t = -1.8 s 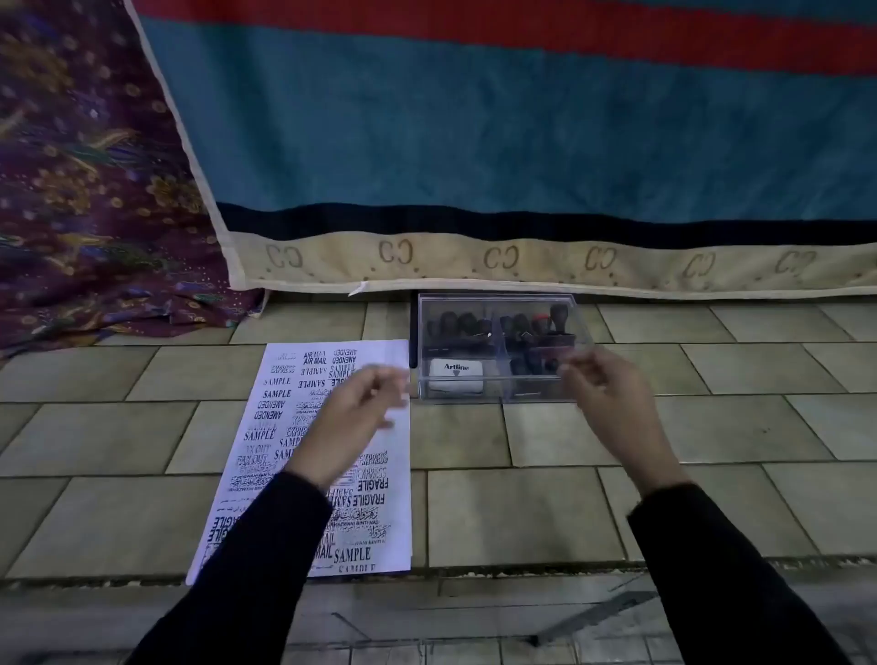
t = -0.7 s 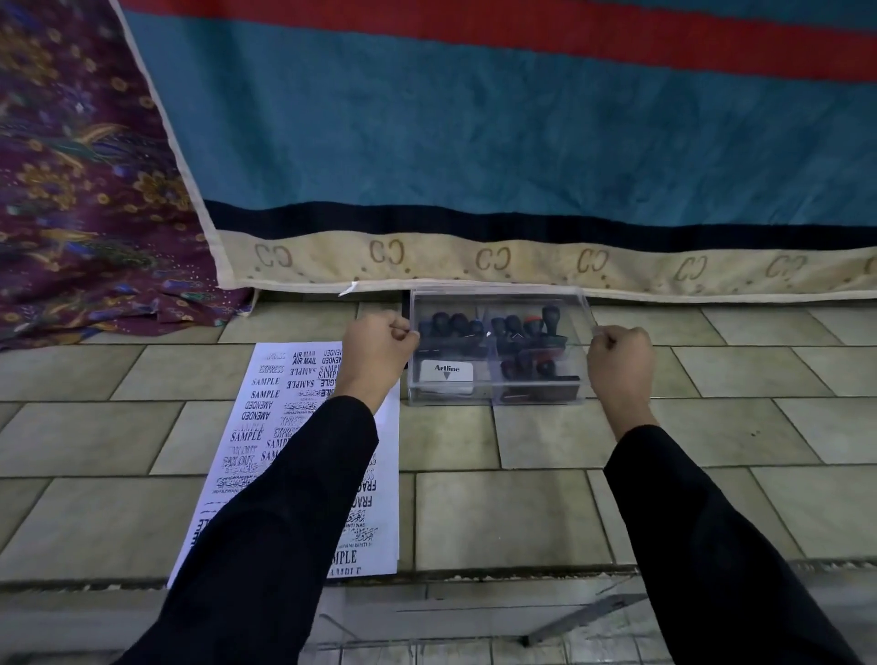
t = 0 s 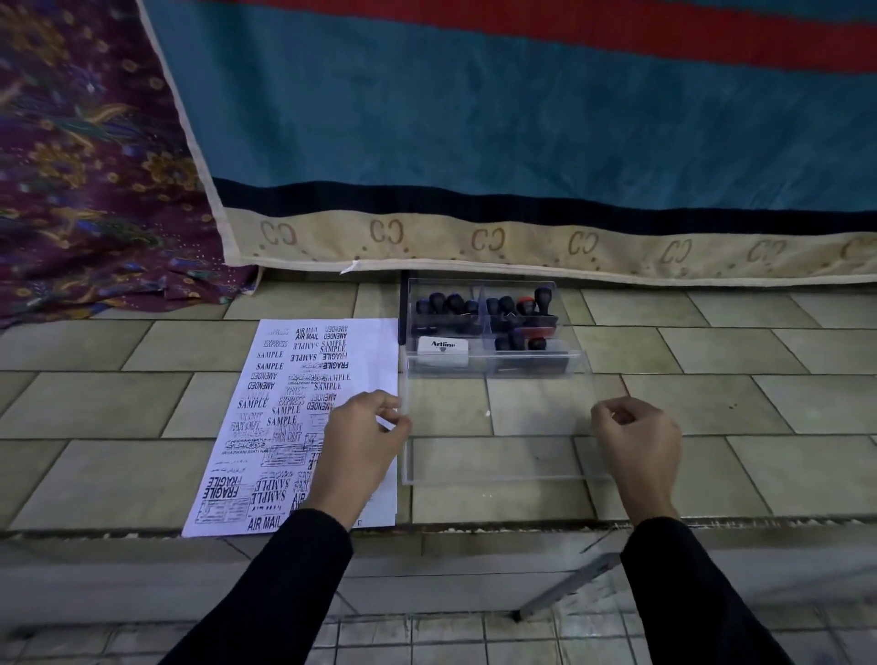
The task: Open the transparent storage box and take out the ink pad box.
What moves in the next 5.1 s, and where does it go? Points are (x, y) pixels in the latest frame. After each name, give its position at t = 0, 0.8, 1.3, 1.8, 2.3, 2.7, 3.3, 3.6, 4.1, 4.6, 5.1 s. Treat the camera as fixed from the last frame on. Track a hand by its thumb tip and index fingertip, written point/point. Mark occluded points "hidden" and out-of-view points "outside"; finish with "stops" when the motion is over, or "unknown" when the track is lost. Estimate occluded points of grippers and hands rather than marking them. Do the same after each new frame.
transparent box lid: (506, 421) (500, 452) (496, 445) stops
Artline ink pad box: (443, 352) (443, 352) (443, 352) (440, 351) (441, 344) (438, 307) (438, 405) (436, 407) (435, 404) (434, 402) (433, 395)
left hand: (404, 418)/(404, 408) (396, 433)/(396, 417) (371, 413)/(369, 400) (374, 403)/(369, 394) (373, 403)/(369, 393) (374, 399)/(369, 390) (422, 426)/(415, 378) (422, 428)/(417, 385) (419, 431)/(415, 389) (420, 430)/(411, 388) (422, 431)/(403, 377)
right hand: (602, 409)/(595, 415) (583, 432)/(591, 433) (446, 341)/(450, 321) (445, 370)/(452, 347) (450, 355)/(453, 342) (449, 327)/(451, 303) (448, 424)/(438, 385) (447, 424)/(441, 395) (444, 383)/(444, 369) (439, 398)/(441, 386) (447, 358)/(443, 357)

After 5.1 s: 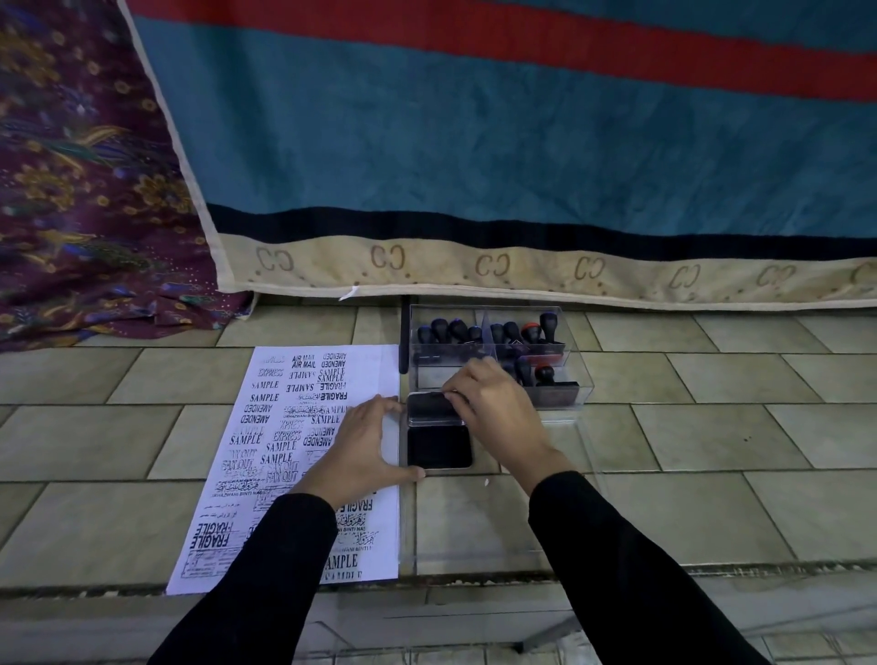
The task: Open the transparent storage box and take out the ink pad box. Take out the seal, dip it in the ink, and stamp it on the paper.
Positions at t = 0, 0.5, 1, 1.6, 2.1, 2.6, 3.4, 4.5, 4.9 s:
Artline ink pad box: (440, 437) (440, 435) (440, 432) (413, 430) stops
blue-topped stamp with white dot: (510, 375) (511, 374) (512, 374) (521, 354) (442, 421) (442, 424) (356, 436) (443, 415) (440, 429)
left hand: (426, 473)/(405, 410) (429, 476)/(408, 411) (425, 454)/(409, 412) (289, 396)/(294, 377) (235, 420)/(231, 406) (238, 418)/(241, 394) stops
right hand: (452, 392)/(448, 390) (450, 387)/(451, 380) (517, 369)/(507, 365) (513, 348)/(522, 334) (426, 427)/(425, 401) (429, 433)/(425, 404) (350, 436)/(346, 413) (435, 413)/(431, 400) (433, 429)/(426, 412)

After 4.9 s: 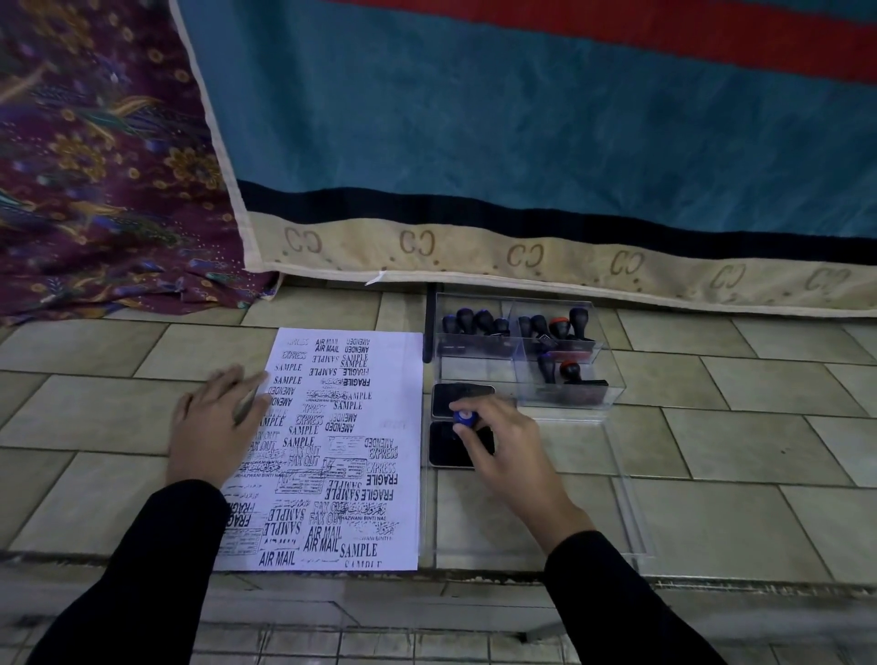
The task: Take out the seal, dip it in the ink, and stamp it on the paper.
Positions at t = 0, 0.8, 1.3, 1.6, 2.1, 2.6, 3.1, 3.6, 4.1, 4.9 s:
blue-topped stamp with white dot: (466, 422) (424, 407) (385, 415) (380, 419) (379, 421) (483, 384) (525, 431) (507, 436) stops
blue-topped stamp: (547, 367) (547, 367) (547, 367) (547, 367) (547, 367) (547, 367) (547, 367) (547, 367) (548, 356) (505, 359)
right hand: (458, 422)/(452, 405) (416, 407)/(413, 386) (379, 413)/(374, 394) (374, 415)/(369, 398) (373, 421)/(370, 406) (469, 386)/(472, 360) (526, 443)/(520, 432) (514, 437)/(514, 426) (555, 356)/(558, 354) (499, 355)/(507, 335)

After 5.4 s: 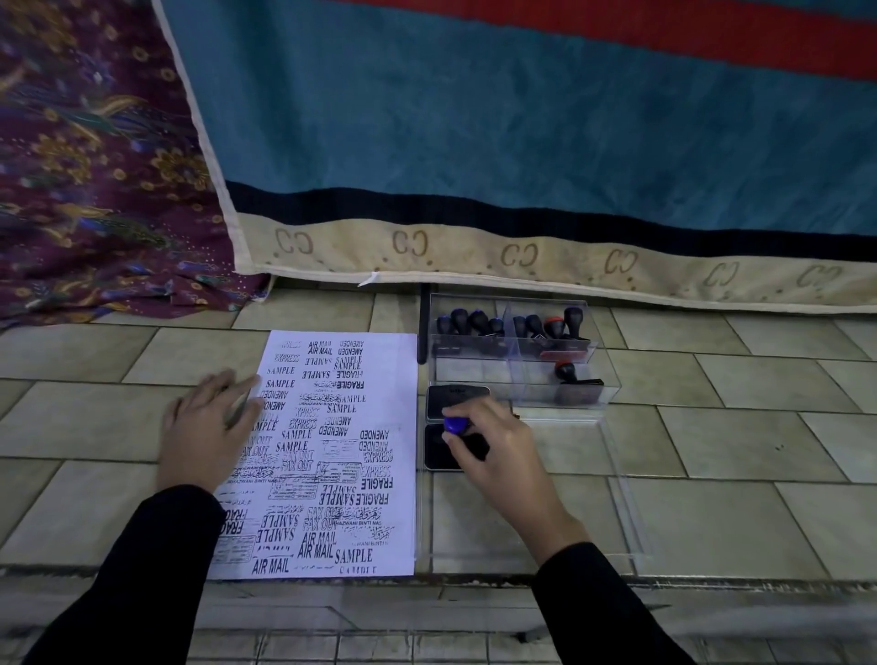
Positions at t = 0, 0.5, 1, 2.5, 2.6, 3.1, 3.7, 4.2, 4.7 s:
blue-topped stamp: (458, 429) (453, 423) (374, 406) (461, 390) (461, 413) (459, 424) (450, 416) (372, 397) (369, 407)
right hand: (446, 432)/(443, 412) (442, 423)/(441, 405) (367, 407)/(363, 385) (451, 387)/(450, 371) (450, 413)/(449, 396) (447, 424)/(451, 416) (438, 420)/(440, 401) (362, 396)/(362, 377) (362, 404)/(361, 388)

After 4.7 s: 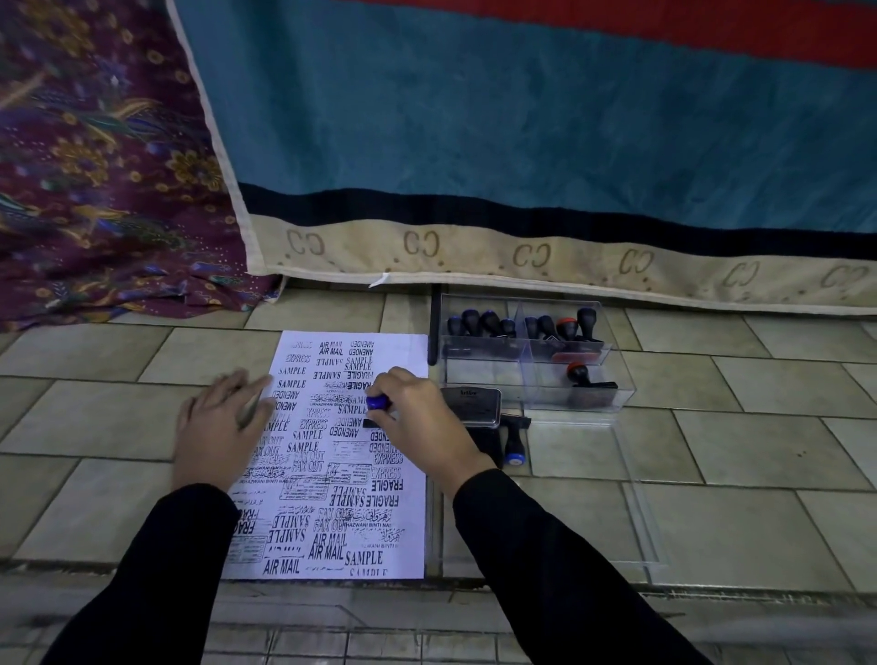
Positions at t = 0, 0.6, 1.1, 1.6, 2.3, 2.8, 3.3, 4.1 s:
blue-topped stamp: (380, 409) (398, 382) (548, 419) (554, 443) stops
red-topped wide stamp: (582, 385) (582, 385) (582, 385) (582, 385) (577, 375) (581, 355) (479, 409) (471, 429)
right hand: (373, 406)/(371, 390) (391, 381)/(395, 366) (550, 431)/(544, 413) (553, 468)/(547, 454) (566, 355)/(584, 352) (583, 344)/(579, 333) (463, 407)/(468, 385) (454, 429)/(456, 409)

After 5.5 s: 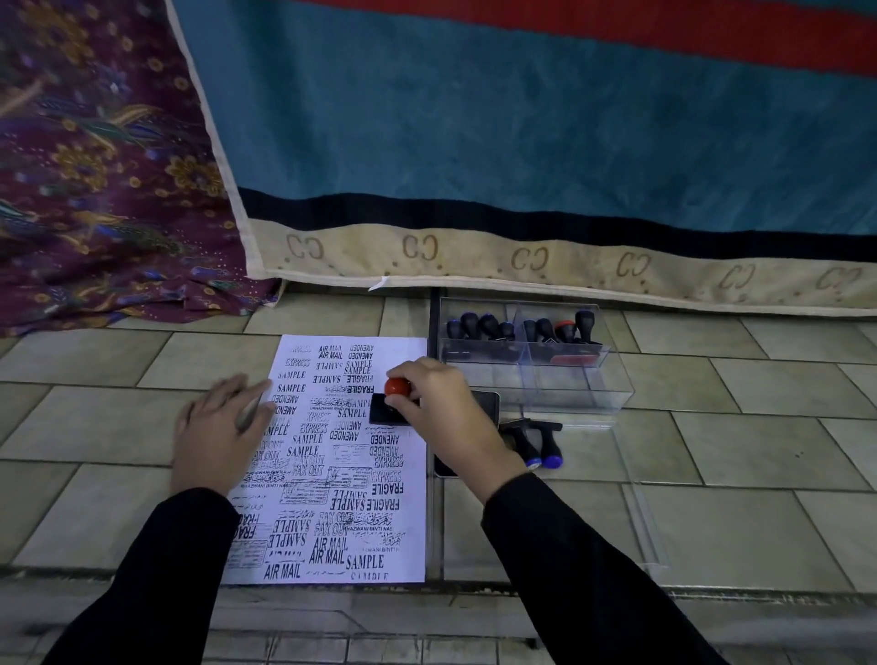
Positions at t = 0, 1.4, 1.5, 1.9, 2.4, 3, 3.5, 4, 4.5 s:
red-topped wide stamp: (397, 398) (480, 428) (477, 429) (472, 436) (471, 436) (406, 371) (392, 387) (390, 390) (397, 367)
right hand: (388, 394)/(389, 369) (466, 430)/(466, 406) (465, 430)/(465, 406) (459, 438)/(456, 416) (456, 439)/(457, 419) (401, 369)/(400, 346) (382, 379)/(381, 362) (382, 382)/(382, 366) (390, 365)/(393, 345)

